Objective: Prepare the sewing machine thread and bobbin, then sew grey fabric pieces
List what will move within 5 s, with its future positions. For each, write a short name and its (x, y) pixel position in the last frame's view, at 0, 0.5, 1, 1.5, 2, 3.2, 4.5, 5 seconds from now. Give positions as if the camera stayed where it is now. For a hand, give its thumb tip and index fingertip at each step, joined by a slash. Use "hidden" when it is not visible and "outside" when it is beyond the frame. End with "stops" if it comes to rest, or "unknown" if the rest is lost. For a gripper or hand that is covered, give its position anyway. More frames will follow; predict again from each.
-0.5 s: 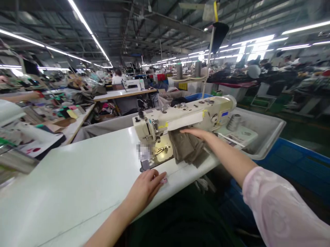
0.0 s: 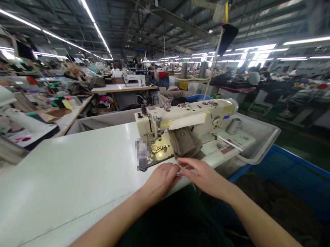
small thread snips: (180, 172) (220, 156) (202, 169) (158, 164) (154, 173) outside hidden hidden
left hand: (180, 177)/(180, 174) (169, 163)/(170, 163) (150, 152)/(150, 156) (149, 170)/(151, 174) (153, 193)/(156, 196) (290, 246)/(280, 246) (208, 221)/(212, 212) (148, 151)/(149, 154)
right hand: (182, 169)/(177, 159) (223, 167)/(222, 161) (200, 167)/(193, 167) (160, 167)/(158, 159) (158, 176)/(153, 169) (284, 245)/outside unknown

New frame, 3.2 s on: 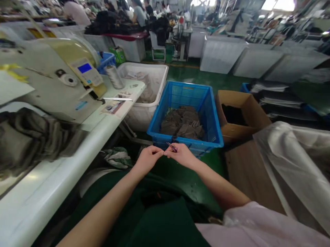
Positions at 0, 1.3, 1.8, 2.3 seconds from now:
left hand: (163, 152)/(163, 155) (77, 219)/(91, 199) outside outside

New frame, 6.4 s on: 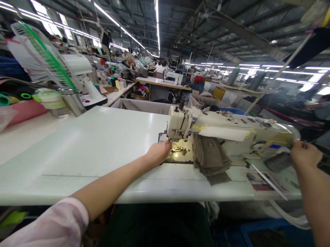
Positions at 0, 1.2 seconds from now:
left hand: (171, 149)/(169, 151) (178, 188)/(179, 192)

